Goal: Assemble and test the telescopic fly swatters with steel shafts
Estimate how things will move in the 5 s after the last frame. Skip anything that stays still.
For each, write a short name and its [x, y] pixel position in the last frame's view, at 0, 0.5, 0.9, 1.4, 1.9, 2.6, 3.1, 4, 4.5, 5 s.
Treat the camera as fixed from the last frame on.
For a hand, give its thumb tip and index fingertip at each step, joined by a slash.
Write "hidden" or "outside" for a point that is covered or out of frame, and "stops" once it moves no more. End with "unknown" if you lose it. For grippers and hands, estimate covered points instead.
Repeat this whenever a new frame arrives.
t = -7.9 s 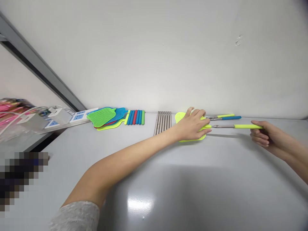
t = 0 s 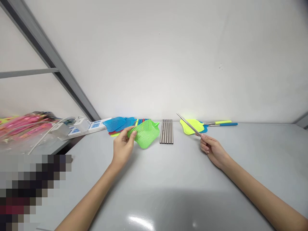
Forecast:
green mesh swatter head: [145, 134] [151, 150] [151, 150] [148, 151] [148, 153] [149, 156] [149, 159] [148, 161] [149, 162] [154, 164]
telescopic steel shaft: [192, 127] [187, 136] [183, 140] [181, 142] [184, 148] [185, 151] [188, 155] [187, 158] [188, 157] [196, 161]
left hand: [136, 133]/[136, 128] [143, 137]/[144, 137] [143, 137]/[145, 137] [142, 137]/[142, 137] [145, 138]/[147, 140] [148, 141]/[152, 144] [150, 142]/[155, 145] [151, 145]/[156, 149] [152, 146]/[156, 150] [155, 146]/[160, 150]
right hand: [203, 136]/[200, 139] [201, 139]/[197, 139] [199, 141]/[195, 141] [197, 142]/[193, 143] [199, 143]/[197, 147] [199, 146]/[197, 155] [200, 148]/[205, 163] [196, 159]/[197, 167] [197, 155]/[201, 167] [204, 160]/[210, 172]

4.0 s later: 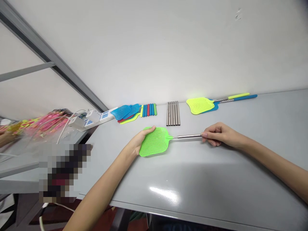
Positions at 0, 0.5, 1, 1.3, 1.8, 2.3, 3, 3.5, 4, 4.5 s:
green mesh swatter head: [155, 142] [157, 143] [161, 144] [159, 148] [162, 152] [162, 152] [160, 152] [165, 159] [167, 160] [168, 162]
telescopic steel shaft: [194, 136] [195, 135] [203, 138] [201, 146] [205, 148] [206, 148] [204, 154] [209, 160] [213, 163] [215, 163]
left hand: [156, 127]/[161, 130] [157, 128]/[162, 131] [159, 128]/[166, 131] [162, 133]/[167, 136] [166, 137]/[168, 141] [165, 136]/[168, 141] [161, 135]/[165, 140] [168, 141]/[169, 149] [171, 143]/[173, 152] [172, 143]/[173, 153]
right hand: [203, 136]/[205, 144] [204, 132]/[209, 143] [211, 137]/[219, 147] [206, 146]/[208, 155] [206, 148]/[209, 157] [207, 148]/[210, 158] [197, 154]/[200, 165] [192, 161]/[198, 172] [193, 161]/[203, 174] [195, 160]/[202, 173]

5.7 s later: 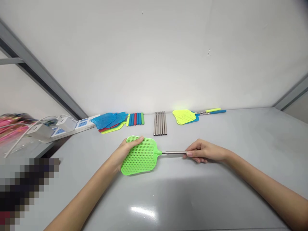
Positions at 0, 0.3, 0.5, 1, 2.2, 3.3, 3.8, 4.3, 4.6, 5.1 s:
green mesh swatter head: [141, 155] [143, 157] [143, 157] [140, 154] [142, 154] [175, 90] [231, 96] [245, 139] [245, 139] [243, 139]
telescopic steel shaft: [182, 153] [183, 152] [183, 152] [181, 152] [182, 152] [199, 123] [198, 130] [194, 137] [192, 140] [190, 141]
left hand: [145, 139]/[148, 143] [146, 141]/[149, 144] [147, 141]/[150, 145] [142, 135]/[148, 138] [143, 135]/[147, 138] [132, 129]/[140, 134] [138, 133]/[144, 139] [147, 140]/[149, 139] [147, 138]/[148, 133] [151, 130]/[150, 125]
right hand: [189, 154]/[186, 160] [189, 154]/[186, 159] [189, 154]/[187, 160] [187, 153]/[185, 160] [187, 154]/[189, 161] [202, 124]/[197, 129] [197, 131]/[194, 132] [194, 135]/[187, 136] [199, 129]/[183, 137] [192, 134]/[180, 137]

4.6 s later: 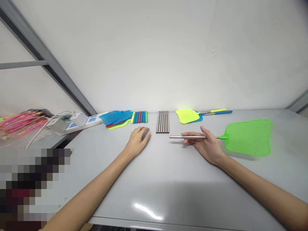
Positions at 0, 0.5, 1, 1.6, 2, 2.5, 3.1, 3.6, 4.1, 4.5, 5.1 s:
green mesh swatter head: [248, 137] [246, 138] [240, 134] [239, 133] [238, 133] [241, 138] [241, 144] [236, 139] [239, 143] [245, 137] [247, 128]
telescopic steel shaft: [193, 137] [192, 138] [191, 135] [190, 135] [191, 135] [191, 134] [190, 131] [189, 134] [192, 132] [192, 130] [203, 130]
green handle grip: [146, 117] [146, 117] [150, 117] [150, 119] [148, 119] [153, 126] [157, 129] [158, 131] [161, 128] [162, 127] [175, 131]
left hand: [150, 135]/[151, 130] [154, 127]/[153, 123] [154, 126]/[154, 125] [154, 127]/[156, 127] [146, 122]/[150, 119] [141, 120]/[145, 126] [148, 124]/[151, 128] [153, 125]/[154, 128] [153, 125]/[155, 128] [155, 126]/[156, 125] [167, 135]/[171, 133]
right hand: [201, 127]/[184, 135] [193, 131]/[181, 134] [194, 129]/[184, 132] [194, 129]/[185, 132] [194, 129]/[186, 132] [194, 131]/[195, 133] [198, 126]/[192, 130] [200, 127]/[194, 133] [199, 127]/[192, 130] [198, 129]/[194, 128] [201, 127]/[193, 126]

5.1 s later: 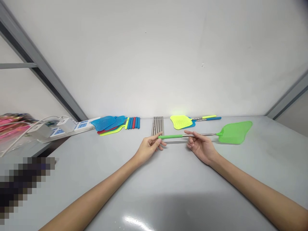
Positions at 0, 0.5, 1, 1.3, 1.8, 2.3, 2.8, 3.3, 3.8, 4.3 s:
green mesh swatter head: [234, 133] [234, 129] [229, 131] [227, 131] [228, 130] [228, 128] [216, 123] [215, 123] [228, 140] [216, 143]
telescopic steel shaft: [196, 135] [196, 137] [191, 137] [191, 136] [190, 137] [190, 138] [182, 131] [181, 131] [190, 145] [183, 148]
green handle grip: [170, 137] [175, 142] [173, 140] [173, 139] [172, 140] [171, 144] [164, 136] [163, 136] [171, 149] [166, 151]
left hand: [163, 140]/[167, 139] [168, 146]/[170, 144] [165, 141]/[167, 146] [163, 139]/[164, 147] [166, 144]/[167, 143] [168, 147]/[168, 146] [159, 135]/[161, 143] [158, 134]/[159, 141] [169, 152]/[166, 156] [167, 152]/[158, 158]
right hand: [194, 132]/[187, 132] [189, 135]/[182, 136] [187, 135]/[184, 139] [188, 134]/[185, 138] [186, 135]/[185, 142] [185, 137]/[180, 140] [208, 122]/[193, 125] [226, 115]/[215, 120] [224, 131]/[218, 132] [209, 135]/[204, 135]

